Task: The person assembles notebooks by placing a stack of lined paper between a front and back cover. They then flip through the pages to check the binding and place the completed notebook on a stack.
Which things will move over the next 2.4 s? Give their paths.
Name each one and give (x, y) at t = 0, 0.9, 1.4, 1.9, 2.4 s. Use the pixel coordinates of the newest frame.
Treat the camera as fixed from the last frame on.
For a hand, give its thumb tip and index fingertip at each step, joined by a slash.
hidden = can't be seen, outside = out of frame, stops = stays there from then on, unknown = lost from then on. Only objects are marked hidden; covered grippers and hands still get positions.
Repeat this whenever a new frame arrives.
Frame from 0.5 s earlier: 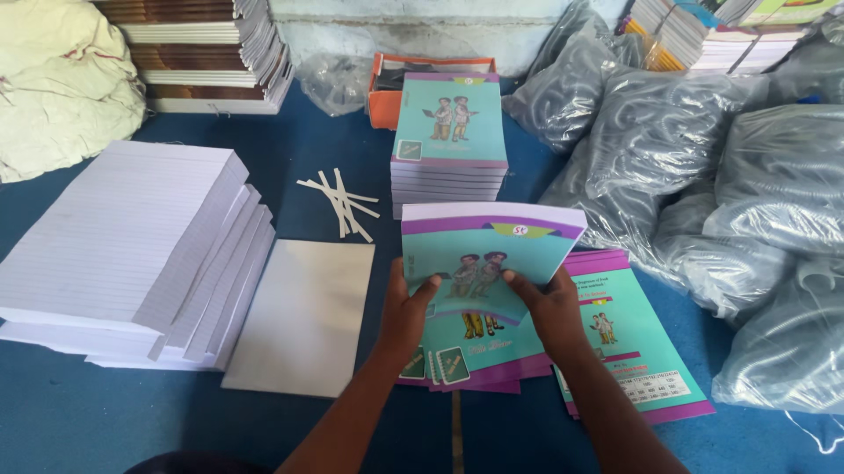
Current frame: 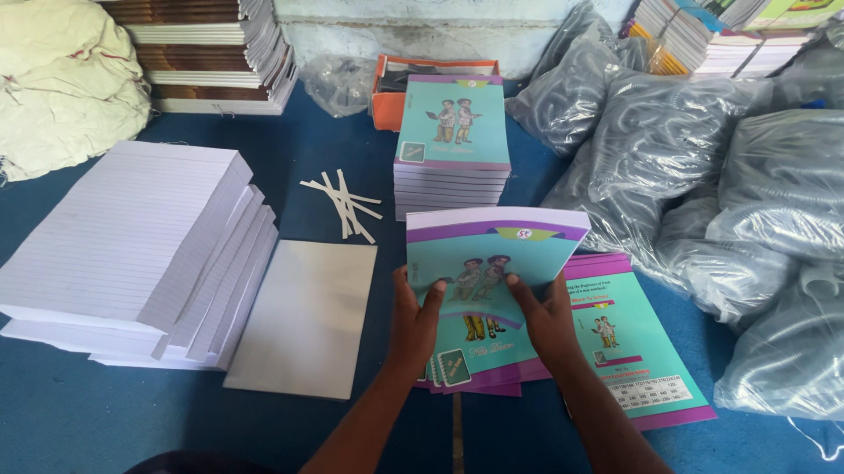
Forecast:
teal and purple covered notebook: (487, 270) (477, 268) (476, 270) (479, 267) (468, 249)
left hand: (442, 282)/(423, 266) (432, 284)/(416, 267) (424, 291)/(413, 272) (426, 287)/(415, 267) (417, 256)/(411, 238)
right hand: (513, 279)/(527, 259) (505, 283)/(521, 261) (517, 290)/(520, 267) (524, 292)/(521, 274) (528, 261)/(520, 250)

